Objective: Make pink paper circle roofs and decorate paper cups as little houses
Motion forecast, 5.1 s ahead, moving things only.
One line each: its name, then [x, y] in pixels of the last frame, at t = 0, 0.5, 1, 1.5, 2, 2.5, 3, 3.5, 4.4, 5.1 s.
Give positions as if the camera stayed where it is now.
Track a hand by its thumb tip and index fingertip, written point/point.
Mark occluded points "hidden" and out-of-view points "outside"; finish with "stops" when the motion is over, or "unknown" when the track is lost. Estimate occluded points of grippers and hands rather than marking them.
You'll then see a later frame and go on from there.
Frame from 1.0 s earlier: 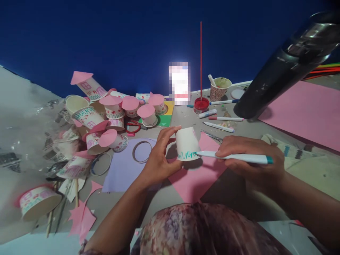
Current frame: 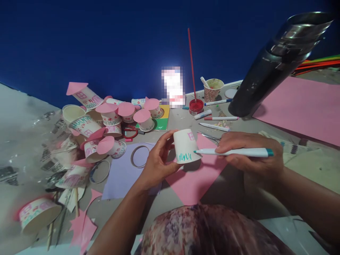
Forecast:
white paper cup with green grass drawing: [186, 146] [187, 146] [187, 145] [187, 145] [185, 145] [185, 145] [187, 147] [181, 140] [170, 133] [169, 133]
white marker with teal end: [234, 152] [235, 158] [238, 154] [242, 152] [245, 151] [246, 149] [240, 150] [236, 131] [220, 132] [219, 132]
left hand: [186, 163]/[179, 132] [188, 165]/[180, 133] [189, 165]/[179, 132] [189, 166]/[180, 132] [189, 167]/[179, 132] [188, 167]/[178, 132] [189, 168]/[180, 133] [183, 157]/[171, 129] [174, 144]/[168, 127] [183, 153]/[189, 153]
right hand: [221, 157]/[218, 154] [223, 167]/[218, 162] [225, 161]/[221, 159] [230, 159]/[225, 156] [234, 157]/[227, 154] [236, 155]/[228, 152] [232, 157]/[225, 153] [232, 128]/[223, 130] [213, 131]/[211, 134] [212, 131]/[212, 135]

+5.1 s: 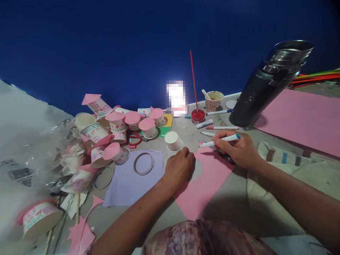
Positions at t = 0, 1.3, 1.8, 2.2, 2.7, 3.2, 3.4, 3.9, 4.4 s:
white paper cup with green grass drawing: [173, 141] [173, 141] [173, 141] [173, 141] [173, 138] [170, 129] [169, 131] [170, 134] [191, 163]
white marker with teal end: [220, 141] [207, 159] [209, 164] [212, 148] [212, 141] [207, 149] [208, 148] [206, 148] hidden
blue marker cap: hidden [188, 165] [191, 172] [190, 149] [195, 129] [191, 137] [190, 138] [190, 137] [187, 135]
left hand: [185, 161]/[191, 161] [189, 167]/[191, 169] [197, 175]/[196, 176] [180, 160]/[184, 159] [168, 149]/[171, 130] [170, 139]/[162, 120] [172, 142]/[164, 120] [179, 145]/[165, 116] [199, 184]/[190, 144]
right hand: [213, 140]/[213, 144] [198, 162]/[199, 163] [197, 167]/[202, 169] [204, 149]/[203, 152] [208, 143]/[203, 137] [205, 151]/[198, 147] [205, 151]/[198, 146] [205, 152]/[198, 146] [196, 178]/[189, 143]

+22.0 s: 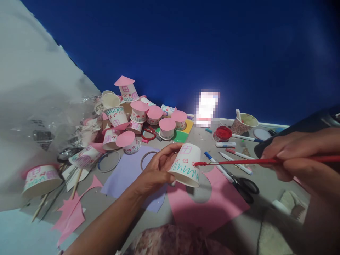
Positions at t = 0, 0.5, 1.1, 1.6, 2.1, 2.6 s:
long red paintbrush: hidden hidden [230, 170] [228, 175] [256, 156] [255, 163]
left hand: [178, 184]/[184, 146] [178, 183]/[184, 146] [189, 191]/[184, 143] [187, 186]/[185, 142] [181, 176]/[184, 145] [180, 177]/[187, 148]

